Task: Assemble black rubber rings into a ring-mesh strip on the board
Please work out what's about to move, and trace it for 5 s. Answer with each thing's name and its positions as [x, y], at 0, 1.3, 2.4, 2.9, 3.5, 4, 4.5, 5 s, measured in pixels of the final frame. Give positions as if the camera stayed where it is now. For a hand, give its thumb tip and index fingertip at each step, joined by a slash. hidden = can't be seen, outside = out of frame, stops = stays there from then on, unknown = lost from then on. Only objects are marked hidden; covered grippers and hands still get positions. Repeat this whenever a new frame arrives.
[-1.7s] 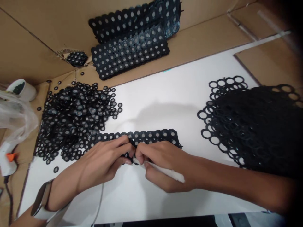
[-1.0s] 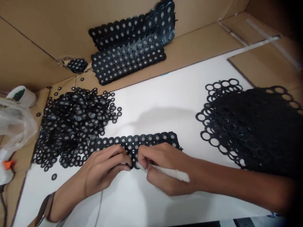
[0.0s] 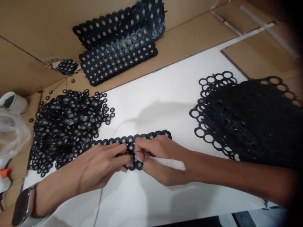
white pen-shaped tool: [161, 161] [160, 163] [160, 161] [159, 119] [162, 124] [157, 132] [163, 124] [164, 120]
left hand: [121, 161]/[126, 169] [113, 162]/[124, 168] [78, 170]/[81, 167] [42, 151]/[47, 136] [131, 150]/[139, 129] [134, 155]/[135, 138] [129, 152]/[127, 134] [129, 150]/[127, 137]
right hand: [146, 163]/[145, 160] [145, 166]/[145, 162] [147, 163]/[146, 164] [141, 111]/[144, 127] [144, 123]/[154, 127] [151, 143]/[150, 139] [153, 134]/[159, 133] [149, 123]/[157, 127]

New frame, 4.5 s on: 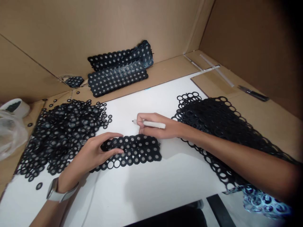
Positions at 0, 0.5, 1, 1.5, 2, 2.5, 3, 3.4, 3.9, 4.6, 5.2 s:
white pen-shaped tool: [149, 124] [150, 121] [150, 120] [149, 120] [147, 123] [165, 105] [178, 104] [178, 111] [178, 118] [178, 121] [174, 119]
black rubber ring-mesh strip: [121, 153] [121, 152] [121, 152] [120, 152] [117, 154] [116, 158] [113, 160] [114, 162] [114, 161] [112, 162] [110, 163]
left hand: [122, 150]/[121, 136] [123, 150]/[122, 138] [119, 141]/[121, 138] [121, 139]/[122, 137] [147, 141]/[145, 136] [161, 148]/[155, 145] [160, 151]/[155, 147] [155, 135]/[151, 137] [155, 137]/[154, 137] [154, 135]/[149, 136] [150, 133]/[143, 136]
right hand: [142, 131]/[146, 130] [139, 123]/[145, 126] [138, 125]/[146, 127] [138, 125]/[145, 126] [136, 125]/[142, 124] [152, 106]/[156, 107] [170, 104]/[163, 108] [170, 111]/[171, 111] [169, 120]/[169, 120] [167, 122]/[167, 125] [160, 121]/[165, 123]

